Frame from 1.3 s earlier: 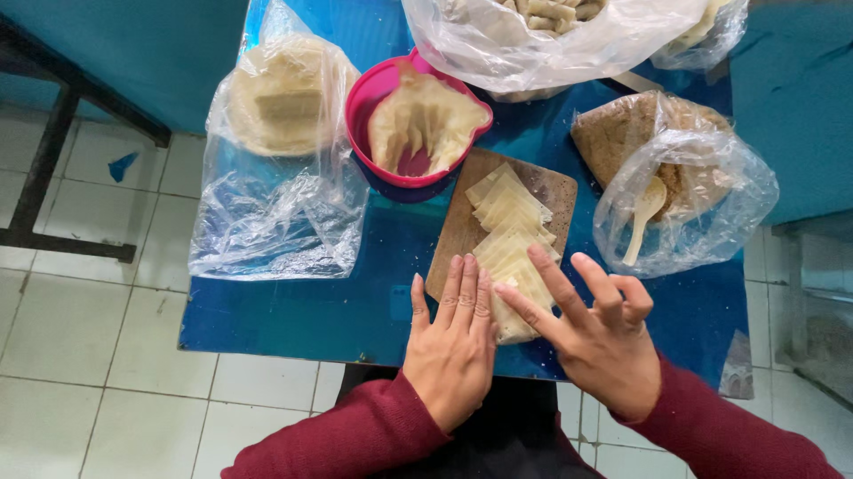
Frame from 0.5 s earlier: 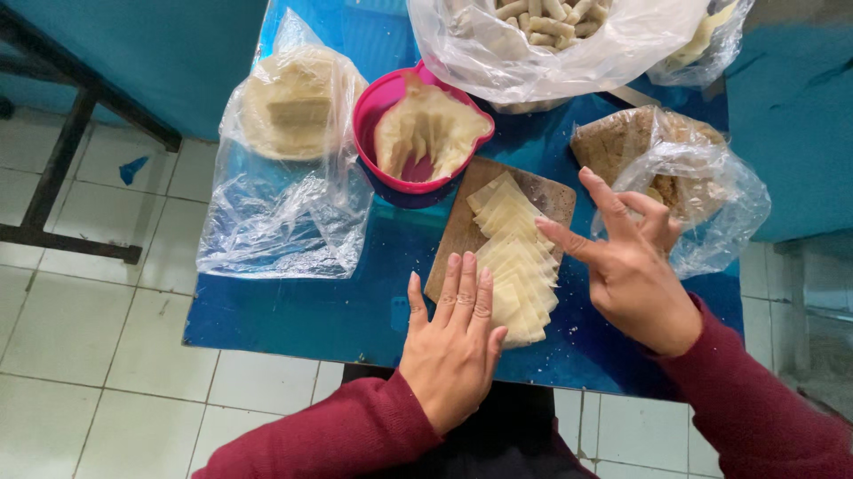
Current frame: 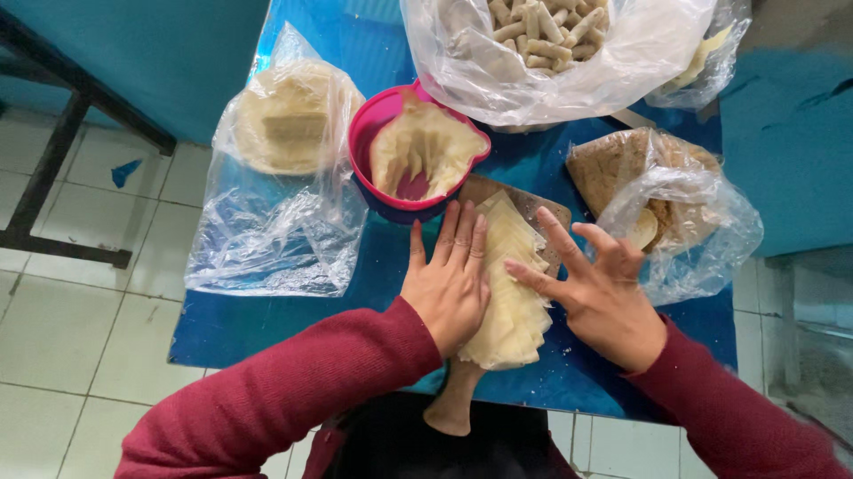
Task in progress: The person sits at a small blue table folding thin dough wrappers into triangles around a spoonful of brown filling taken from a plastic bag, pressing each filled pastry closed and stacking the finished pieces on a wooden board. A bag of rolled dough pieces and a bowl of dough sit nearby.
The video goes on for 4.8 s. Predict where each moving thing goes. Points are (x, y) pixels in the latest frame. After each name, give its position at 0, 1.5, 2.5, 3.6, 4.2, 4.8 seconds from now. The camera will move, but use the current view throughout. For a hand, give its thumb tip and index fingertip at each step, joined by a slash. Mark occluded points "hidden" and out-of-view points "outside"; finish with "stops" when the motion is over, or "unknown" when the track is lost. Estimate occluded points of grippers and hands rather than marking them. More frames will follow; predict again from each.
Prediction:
left hand: (483, 279)/(476, 216) (468, 274)/(460, 215) (470, 280)/(460, 220) (466, 283)/(450, 229) (459, 292)/(446, 232) (461, 291)/(450, 235)
right hand: (568, 282)/(508, 264) (539, 221)/(486, 200) (534, 211)/(474, 199) (436, 213)/(412, 199) (499, 225)/(458, 215) (529, 250)/(469, 232)

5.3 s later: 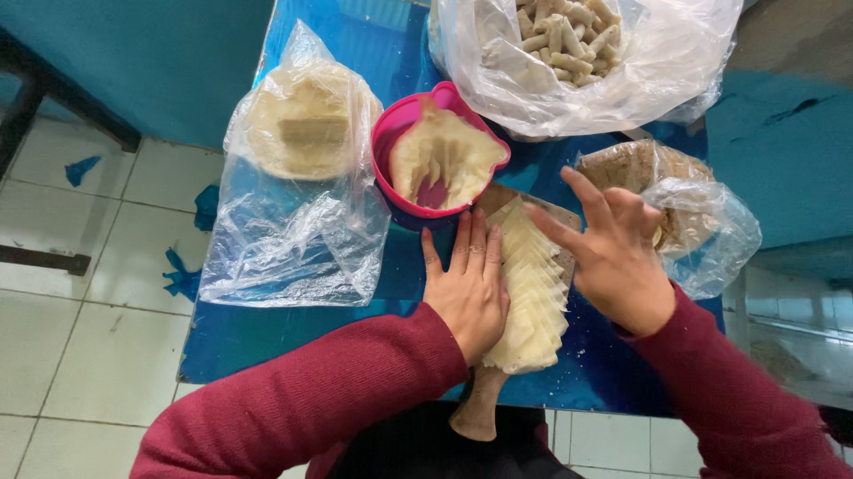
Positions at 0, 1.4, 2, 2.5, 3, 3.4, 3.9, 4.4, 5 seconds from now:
small cream plastic spoon: (643, 238) (643, 238) (643, 238) (643, 238) (643, 238) (643, 238) (643, 238) (682, 242) (689, 231)
left hand: (502, 285)/(491, 226) (501, 292)/(506, 246) (497, 292)/(501, 251) (494, 292)/(499, 255) (494, 290)/(500, 256) (496, 288)/(498, 254) (513, 286)/(513, 249) (549, 276)/(534, 234) (543, 340)/(534, 313)
right hand: (584, 248)/(529, 212) (589, 248)/(549, 209) (567, 247)/(536, 216) (585, 309)/(529, 276) (585, 347)/(523, 322) (595, 350)/(544, 310) (678, 308)/(661, 290) (707, 260)/(710, 255) (732, 246)/(723, 239)

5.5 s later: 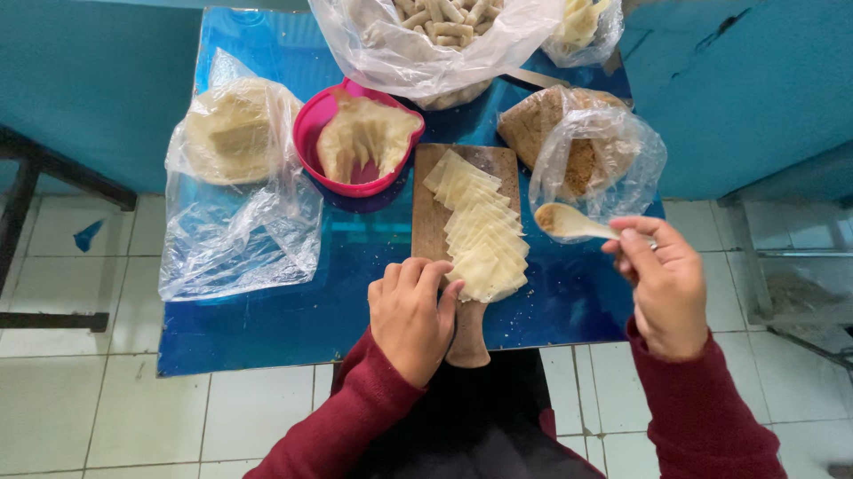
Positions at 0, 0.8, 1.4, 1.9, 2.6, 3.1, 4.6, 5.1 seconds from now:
small cream plastic spoon: (585, 228) (498, 275) (593, 200) (566, 188) stops
left hand: (459, 284)/(449, 267) (461, 285)/(450, 276) (463, 285)/(462, 263) (465, 283)/(465, 258) (465, 275)/(471, 246) (454, 277)/(460, 250) (464, 278)/(466, 243) (467, 278)/(466, 242)
right hand: (628, 235)/(617, 227) (542, 309)/(531, 297) (606, 230)/(598, 215) (512, 284)/(521, 280) (503, 282)/(512, 276) (495, 283)/(480, 255) (479, 276)/(498, 233) (480, 274)/(499, 233)

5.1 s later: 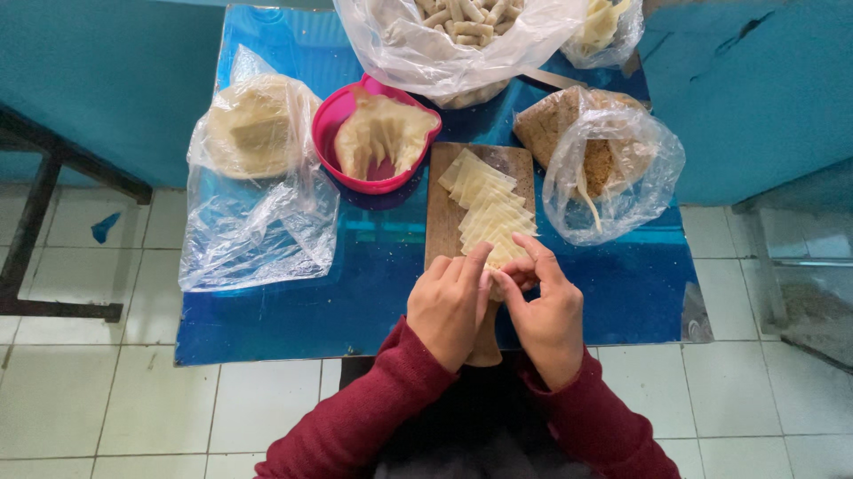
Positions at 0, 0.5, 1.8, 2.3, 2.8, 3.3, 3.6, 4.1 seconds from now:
thin square dough wrapper: (493, 283) (492, 286) (508, 282) (503, 278) (501, 263) (496, 259) (495, 254) (496, 250)
left hand: (486, 277)/(487, 242) (478, 289)/(486, 262) (489, 294)/(484, 287) (491, 287)/(488, 280) (484, 264)/(488, 251) (466, 274)/(481, 256) (469, 263)/(483, 250) (470, 259)/(481, 249)
right hand: (499, 273)/(519, 233) (499, 273)/(517, 231) (512, 291)/(516, 277) (508, 281)/(503, 269) (505, 268)/(507, 258) (505, 267)/(499, 257) (504, 262)/(508, 255) (511, 257)/(501, 248)

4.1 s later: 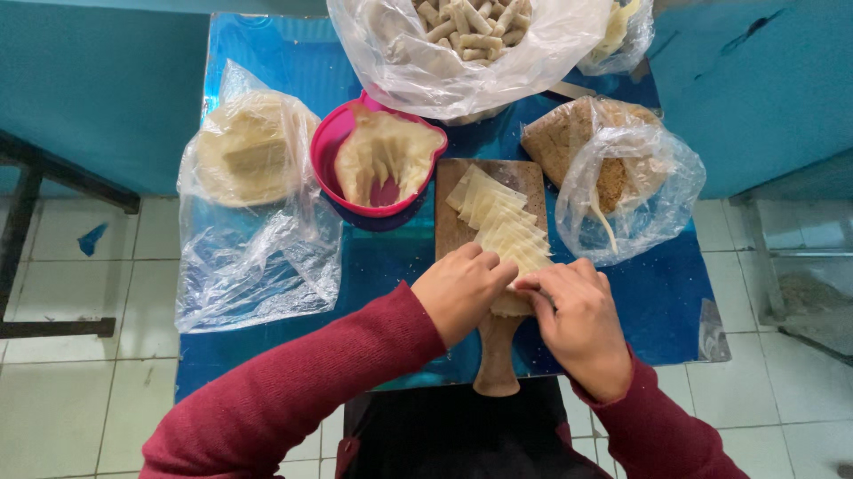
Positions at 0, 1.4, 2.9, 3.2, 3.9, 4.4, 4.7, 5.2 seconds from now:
small cream plastic spoon: (598, 212) (598, 212) (598, 212) (598, 212) (598, 212) (598, 212) (597, 202) (619, 202)
thin square dough wrapper: (514, 285) (517, 272) (519, 247) (481, 189) (477, 169) (514, 23) (490, 24) hidden
left hand: (486, 294)/(497, 283) (492, 283)/(498, 270) (496, 256)/(511, 234) (461, 199)/(472, 177) (455, 183)/(470, 165) (470, 60)/(499, 28) (505, 81)/outside (518, 357)/(551, 286)
right hand: (531, 294)/(520, 284) (532, 277)/(527, 270) (625, 342)/(645, 334) (637, 346)/(653, 333) (612, 317)/(621, 296) (624, 231)/(648, 218) (623, 222)/(633, 208) (650, 207)/(651, 188)

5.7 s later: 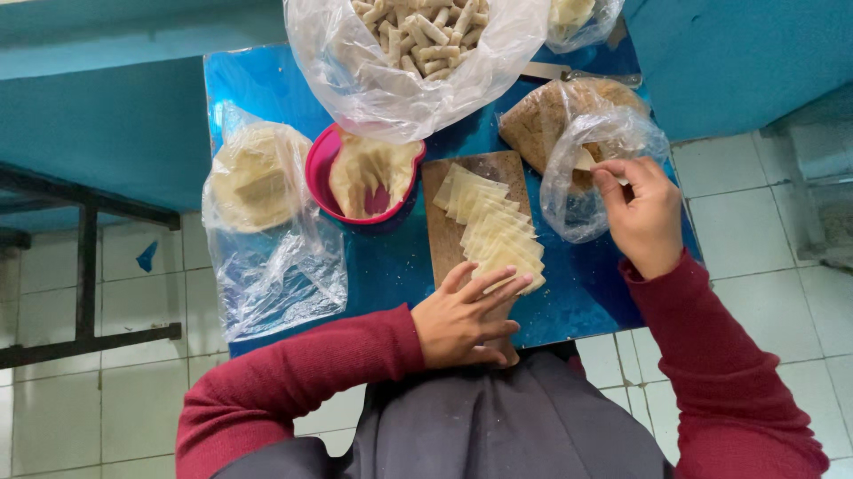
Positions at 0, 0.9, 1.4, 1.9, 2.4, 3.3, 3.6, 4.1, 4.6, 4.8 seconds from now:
small cream plastic spoon: (593, 165) (574, 245) (520, 266) (513, 263) (575, 237) (578, 181) stops
thin square dough wrapper: (517, 275) (517, 275) (517, 275) (517, 275) (517, 275) (496, 276) (499, 276) (493, 268) stops
left hand: (501, 364)/(513, 328) (450, 268)/(442, 257) (455, 271)/(445, 262) (455, 268)/(452, 254) (456, 267)/(447, 259) (468, 273)/(474, 250) (469, 273)/(478, 249) (466, 283)/(475, 269) (476, 292)/(472, 268) (475, 280)/(474, 266)
right hand: (597, 172)/(601, 166) (606, 260)/(600, 249) (548, 279)/(543, 270) (544, 281)/(538, 271) (610, 254)/(606, 243) (506, 277)/(521, 277) (504, 274)/(510, 265) (487, 271)/(491, 259) (495, 277)/(487, 264) (494, 269)/(495, 264)

